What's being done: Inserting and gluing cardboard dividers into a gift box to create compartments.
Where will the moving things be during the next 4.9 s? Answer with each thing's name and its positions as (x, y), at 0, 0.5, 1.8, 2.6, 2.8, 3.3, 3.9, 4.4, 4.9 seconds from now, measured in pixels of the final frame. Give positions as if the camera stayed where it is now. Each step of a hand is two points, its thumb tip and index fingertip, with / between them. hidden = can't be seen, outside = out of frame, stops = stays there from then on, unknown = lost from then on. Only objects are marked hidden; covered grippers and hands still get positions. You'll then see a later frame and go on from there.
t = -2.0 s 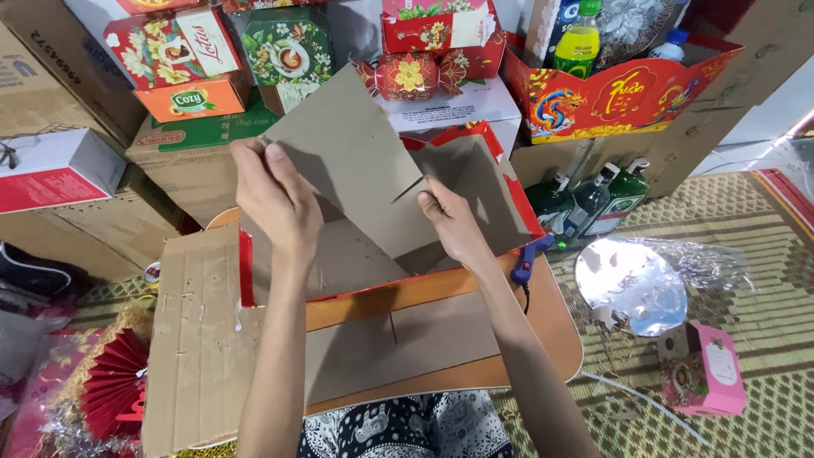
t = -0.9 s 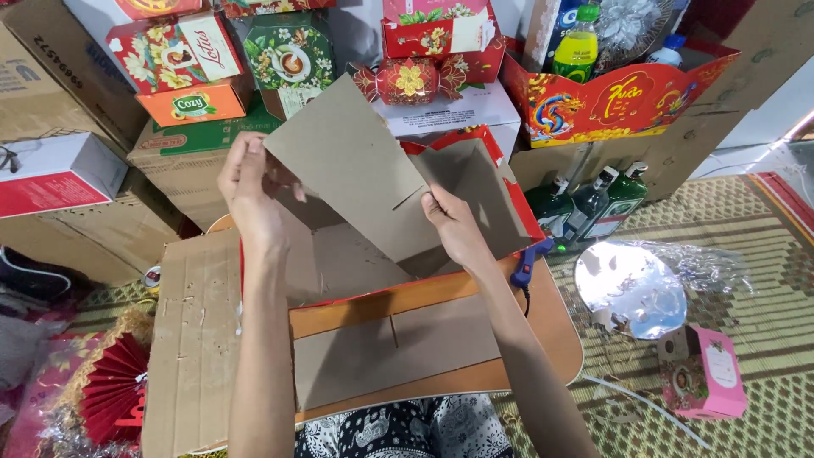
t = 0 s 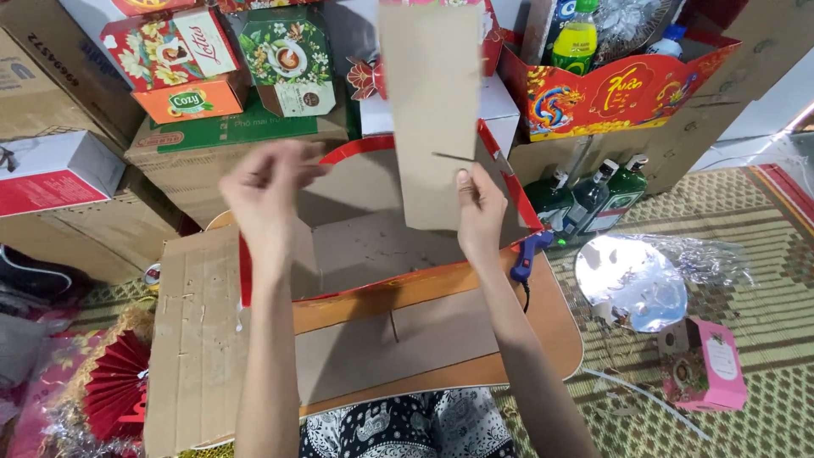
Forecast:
slotted brown cardboard divider: (435, 121) (481, 146) (446, 117) (439, 120) (436, 123) (433, 123) (425, 128) (418, 130) (411, 133)
left hand: (298, 143)/(311, 146) (415, 237)/(419, 169) (384, 202)/(367, 201) (391, 198)/(395, 197) (384, 206)/(396, 210) (391, 197)/(379, 199) (367, 187)/(379, 199) (395, 197)/(387, 213) (385, 196)/(382, 215)
right hand: (464, 173)/(453, 181) (475, 165)/(498, 151) (432, 190)/(431, 183) (458, 174)/(451, 166) (456, 175)/(449, 168) (455, 173)/(447, 164) (451, 176)/(441, 168) (446, 177)/(436, 170) (442, 180)/(434, 174)

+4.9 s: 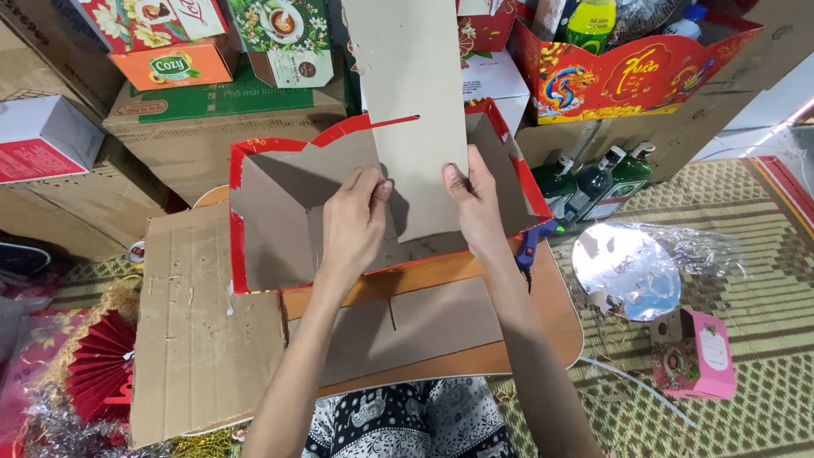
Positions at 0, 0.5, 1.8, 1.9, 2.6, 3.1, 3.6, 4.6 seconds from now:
slotted brown cardboard divider: (417, 112) (441, 101) (400, 151) (396, 155) (389, 161) (372, 171) (377, 168) (389, 156)
left hand: (387, 179)/(384, 200) (379, 186)/(384, 210) (374, 168)/(359, 163) (359, 165)/(358, 171) (343, 170)/(357, 187) (331, 180)/(344, 182) (336, 184)/(357, 197) (342, 176)/(355, 186)
right hand: (448, 164)/(440, 157) (463, 158)/(452, 153) (442, 176)/(450, 147) (441, 177)/(447, 147) (433, 180)/(430, 183) (417, 194)/(420, 203) (430, 185)/(433, 197) (439, 178)/(430, 177)

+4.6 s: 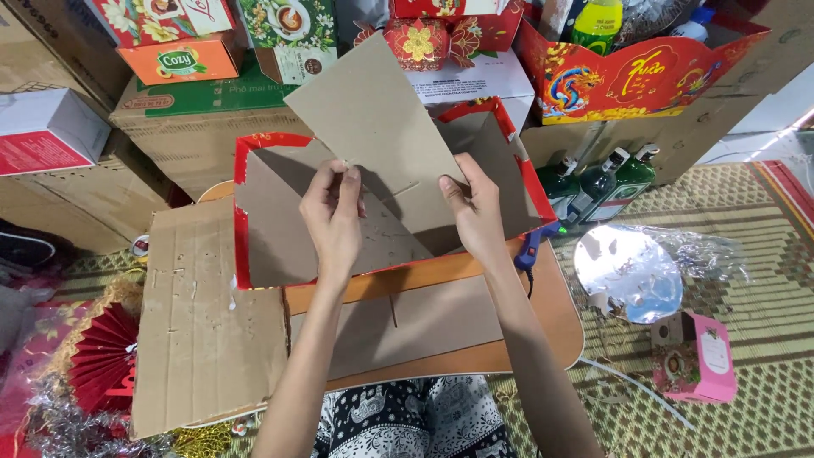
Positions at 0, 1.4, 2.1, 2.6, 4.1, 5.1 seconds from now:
slotted brown cardboard divider: (394, 155) (412, 154) (405, 158) (406, 162) (399, 164) (392, 168)
left hand: (348, 174)/(360, 184) (358, 189)/(355, 161) (341, 172)/(361, 197) (341, 175)/(358, 194) (338, 173)/(353, 193) (279, 173)/(302, 182)
right hand: (443, 177)/(435, 176) (466, 164)/(451, 164) (457, 166)/(446, 176) (458, 169)/(450, 163) (454, 171)/(454, 159) (450, 174)/(449, 161)

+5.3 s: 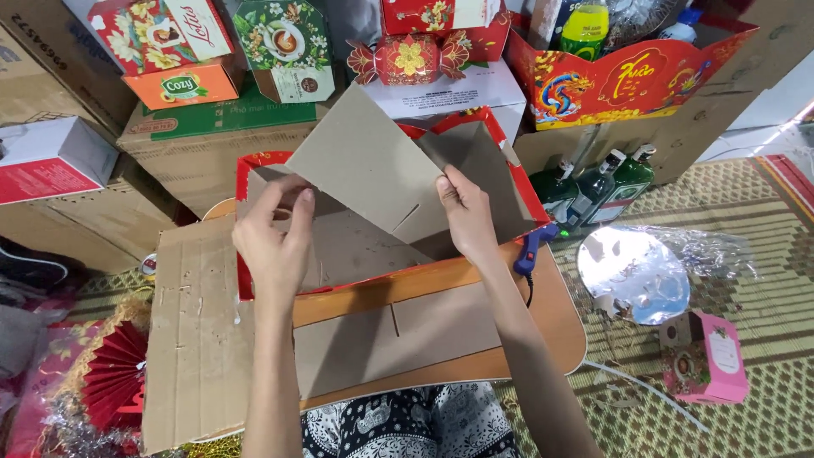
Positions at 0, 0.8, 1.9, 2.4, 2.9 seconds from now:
slotted brown cardboard divider: (388, 178) (388, 175) (398, 168) stops
left hand: (304, 191)/(312, 186) (319, 184)/(322, 201) (350, 183)/(349, 195) (337, 176)/(344, 184) (347, 180)/(345, 192)
right hand: (443, 181)/(442, 168) (444, 179)/(432, 185) (451, 175)/(443, 198) stops

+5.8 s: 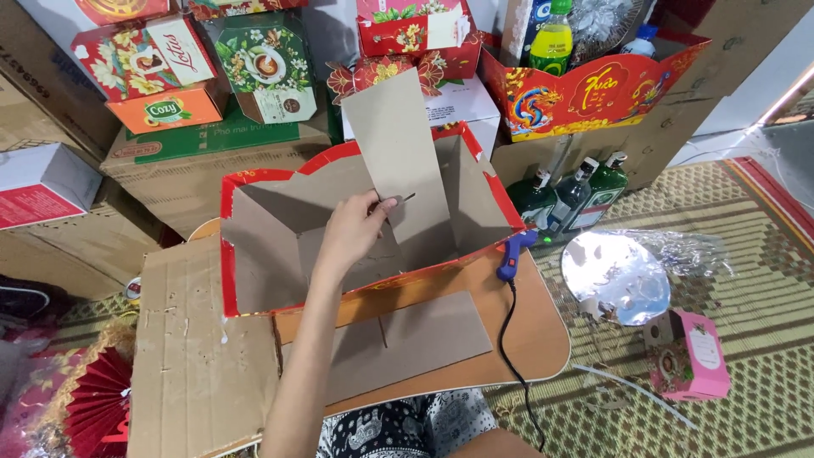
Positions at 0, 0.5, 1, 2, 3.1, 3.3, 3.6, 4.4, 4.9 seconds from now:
left hand: (392, 204)/(389, 220) (391, 204)/(388, 220) (392, 206)/(391, 222) (359, 104)/(358, 105) (350, 118)/(328, 105) (375, 134)/(366, 139) (363, 125)/(365, 150) (358, 131)/(360, 136) (359, 138)/(361, 141)

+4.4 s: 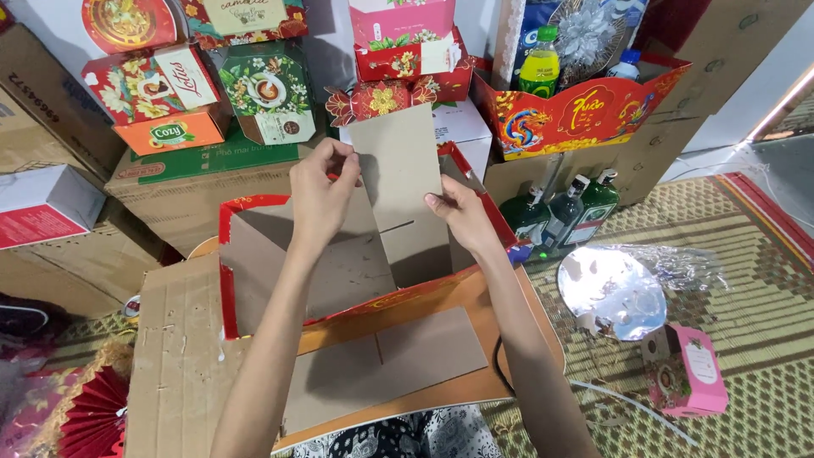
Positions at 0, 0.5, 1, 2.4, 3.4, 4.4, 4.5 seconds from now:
slotted brown cardboard divider: (404, 201) (407, 202) (405, 204) (455, 160) (456, 158) (450, 170) (436, 180)
left hand: (352, 156)/(354, 161) (353, 163)/(355, 166) (353, 160)/(353, 165) (375, 223)/(375, 226) (338, 210)/(343, 216) (366, 225)/(327, 161) (401, 219)/(347, 152)
right hand: (426, 198)/(422, 181) (426, 199)/(421, 181) (424, 199)/(423, 180) (477, 167)/(471, 178) (482, 160)/(484, 157) (482, 158)/(468, 172) (471, 162)/(458, 177)

